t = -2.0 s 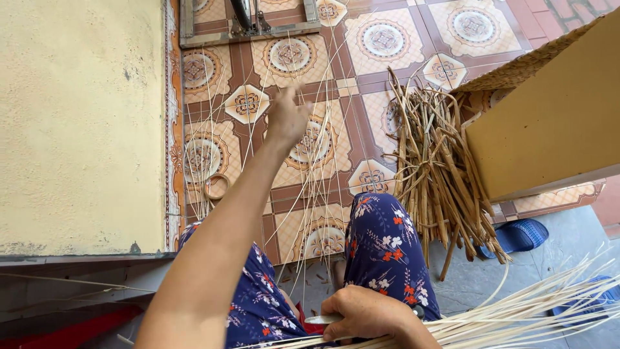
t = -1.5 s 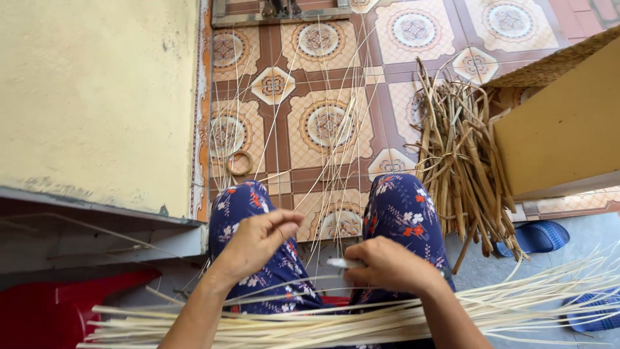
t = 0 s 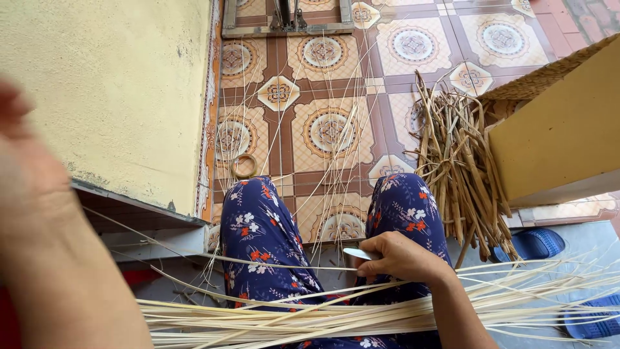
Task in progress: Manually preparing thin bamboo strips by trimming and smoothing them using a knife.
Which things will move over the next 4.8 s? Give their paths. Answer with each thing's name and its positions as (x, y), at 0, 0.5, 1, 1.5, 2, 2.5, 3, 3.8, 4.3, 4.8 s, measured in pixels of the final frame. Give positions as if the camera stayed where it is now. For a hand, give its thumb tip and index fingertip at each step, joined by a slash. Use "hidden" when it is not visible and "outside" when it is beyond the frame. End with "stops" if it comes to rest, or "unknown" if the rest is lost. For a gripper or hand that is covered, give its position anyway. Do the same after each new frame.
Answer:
small knife with dark handle: (361, 254) (360, 251) (362, 246) (367, 212) (418, 198) (431, 197) (364, 227) (375, 224) (348, 244) (345, 241)
thin bamboo strip: (252, 263) (286, 261) (300, 255) (321, 200) (213, 179) (257, 196) (350, 195) (321, 161) (301, 151) (307, 155)
left hand: outside/(12, 76) outside (322, 146)/(314, 136) (293, 192)/(302, 198) (173, 113)/(185, 105) (228, 127)/(234, 123) (342, 186)/(348, 179) (321, 202)/(329, 198) (322, 207)/(328, 206) (327, 212)/(332, 204)
right hand: (358, 273)/(361, 270) (360, 269)/(360, 267) (363, 262)/(364, 259) (363, 222)/(364, 213) (401, 207)/(404, 197) (415, 199)/(410, 189) (351, 235)/(351, 236) (375, 225)/(364, 209) (346, 252)/(339, 228) (346, 248)/(341, 229)

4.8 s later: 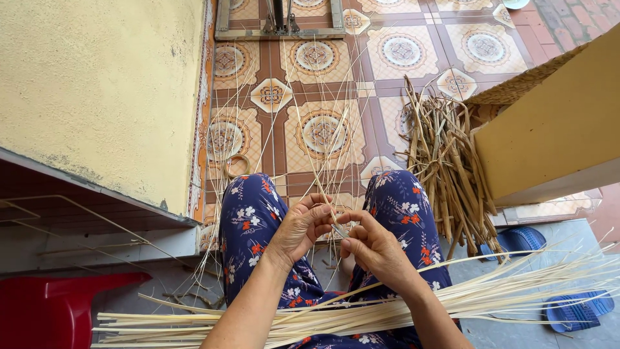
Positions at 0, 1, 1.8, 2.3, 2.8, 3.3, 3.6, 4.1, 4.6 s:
small knife with dark handle: (343, 233) (338, 229) (342, 239) (345, 231) (338, 229) (339, 230) (337, 233) (349, 230) (353, 225)
thin bamboo strip: (306, 150) (306, 156) (322, 169) (330, 167) (337, 176) (342, 175) (340, 174) (345, 189) (353, 195)
left hand: (325, 206)/(329, 199) (328, 211)/(330, 203) (330, 209)/(333, 212) (331, 215)/(338, 219) (337, 232)/(334, 241) (327, 249)/(322, 258) (325, 252)/(320, 263) (338, 273)/(340, 274) (335, 268)/(328, 274)
right hand: (344, 240)/(339, 221) (342, 235)/(341, 225) (343, 244)/(340, 225) (345, 237)/(344, 223) (340, 235)/(341, 222) (338, 240)/(332, 217) (337, 241)/(330, 218) (345, 230)/(339, 215) (348, 227)/(342, 214)

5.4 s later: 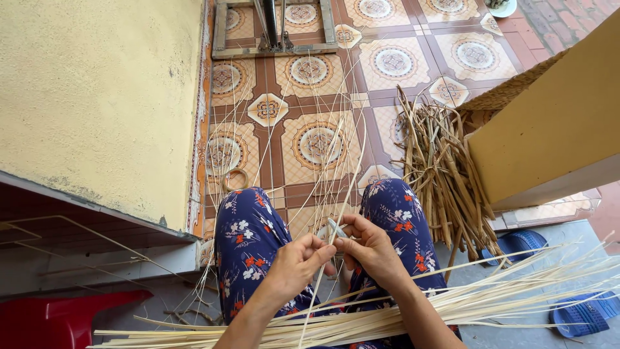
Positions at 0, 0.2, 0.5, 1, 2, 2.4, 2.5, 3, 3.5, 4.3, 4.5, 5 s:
small knife with dark handle: (340, 232) (343, 231) (350, 221) (358, 216) (356, 225) (354, 223) (360, 220) (369, 214) (374, 211) (356, 220) (365, 217) (374, 209)
thin bamboo strip: (345, 204) (347, 204) (351, 209) (356, 215) (359, 213) (357, 214) (358, 214) stops
left hand: (330, 249)/(328, 255) (334, 249)/(332, 256) (329, 270)/(325, 278) (306, 306)/(300, 314) (345, 245)/(345, 250) (321, 272)/(322, 280) (315, 279)/(316, 287) (282, 304)/(279, 316) (254, 317)/(251, 327) (339, 253)/(337, 238) (334, 254)/(336, 255) (296, 283)/(298, 287)
right hand: (338, 239)/(334, 223) (340, 238)/(337, 221) (346, 230)/(342, 216) (356, 223)/(351, 211) (353, 232)/(349, 215) (356, 229)/(350, 214) (358, 227)/(352, 212) (366, 221)/(362, 204) (370, 218)/(369, 199) (354, 228)/(352, 210) (361, 224)/(360, 208) (370, 216)/(370, 202)

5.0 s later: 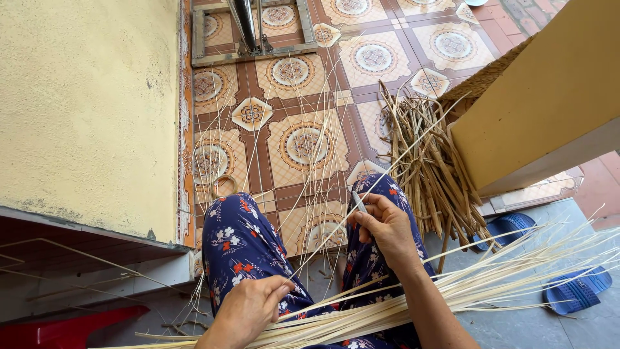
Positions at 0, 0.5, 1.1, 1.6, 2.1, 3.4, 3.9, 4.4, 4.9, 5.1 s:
small knife with dark handle: (361, 206) (362, 206) (360, 208) (357, 210) (339, 220) (342, 227) (383, 239) (378, 239) (335, 267) (337, 268)
thin bamboo strip: (350, 213) (348, 214) (349, 216) (345, 219) (331, 227) (308, 205) (400, 179) (123, 315) (246, 15) hidden
left hand: (287, 286)/(290, 289) (275, 298)/(271, 279) (337, 238)/(341, 246) (302, 273)/(307, 284) (304, 268)/(298, 247) (312, 178)/(318, 180) (323, 245)/(334, 241) (135, 254)/(155, 255) (244, 34)/(256, 15) outside
right hand: (357, 214)/(357, 199) (358, 212)/(358, 198) (356, 216)/(355, 202) (352, 218)/(351, 204) (338, 227)/(335, 214) (333, 235)/(324, 221) (380, 188)/(376, 192) (355, 202)/(348, 196) (332, 287)/(333, 281) (338, 291)/(336, 283)

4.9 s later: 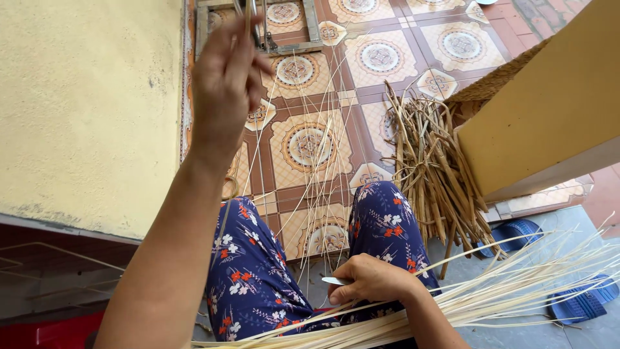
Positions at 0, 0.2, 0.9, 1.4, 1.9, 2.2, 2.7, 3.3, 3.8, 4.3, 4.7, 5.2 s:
small knife with dark handle: (337, 281) (339, 282) (341, 275) (347, 230) (331, 311) (332, 255) (340, 239) (347, 223) (352, 247) (359, 277) (365, 307) (344, 319)
thin bamboo strip: hidden hidden (323, 307) (293, 305) (247, 230) (295, 210) (282, 236) (320, 217) (354, 181) (336, 214) (330, 206) (321, 218)
left hand: (246, 39)/(260, 19) outside (310, 165)/(306, 157) (292, 253)/(299, 255) (250, 200)/(259, 197) (299, 175)/(308, 169) (285, 194)/(291, 183) (308, 274)/(319, 270) (329, 303)/(334, 300) (310, 262)/(314, 255) (320, 263)/(329, 251) (319, 273)/(328, 261)
right hand: (333, 303)/(334, 296) (340, 307)/(338, 298) (341, 293)/(343, 286) (338, 238)/(344, 234) (331, 313)/(336, 311) (310, 258)/(310, 251) (294, 239)/(289, 245) (325, 180)/(320, 186) (356, 198)/(346, 196) (362, 221)/(348, 213) (374, 293)/(334, 289) (353, 331)/(344, 288)

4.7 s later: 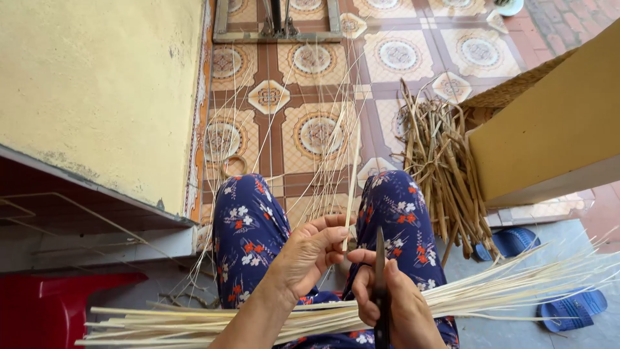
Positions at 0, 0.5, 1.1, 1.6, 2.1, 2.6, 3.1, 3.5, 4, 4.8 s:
small knife with dark handle: (381, 271) (361, 281) (360, 277) (359, 275) (363, 269) (351, 271) (346, 273) (341, 266) (337, 267) (340, 251)
thin bamboo strip: (354, 179) (347, 188) (344, 183) (341, 183) (347, 187) (345, 207) (344, 213) (356, 214) (361, 214) (360, 218)
left hand: (341, 230)/(348, 222) (344, 235)/(351, 226) (347, 239)/(351, 231) (346, 242)/(350, 233) (341, 246)/(352, 247) (342, 271)/(342, 279) (339, 300)/(337, 303) (323, 323)/(324, 321) (331, 304)/(329, 314) (334, 282)/(340, 287)
right hand: (391, 258)/(351, 255) (369, 291)/(362, 254) (368, 289)/(362, 256) (367, 286)/(362, 256) (372, 284)/(368, 257) (360, 285)/(354, 259) (356, 283)/(343, 257) (351, 279)/(342, 250) (349, 280)/(341, 253) (350, 264)/(344, 240)

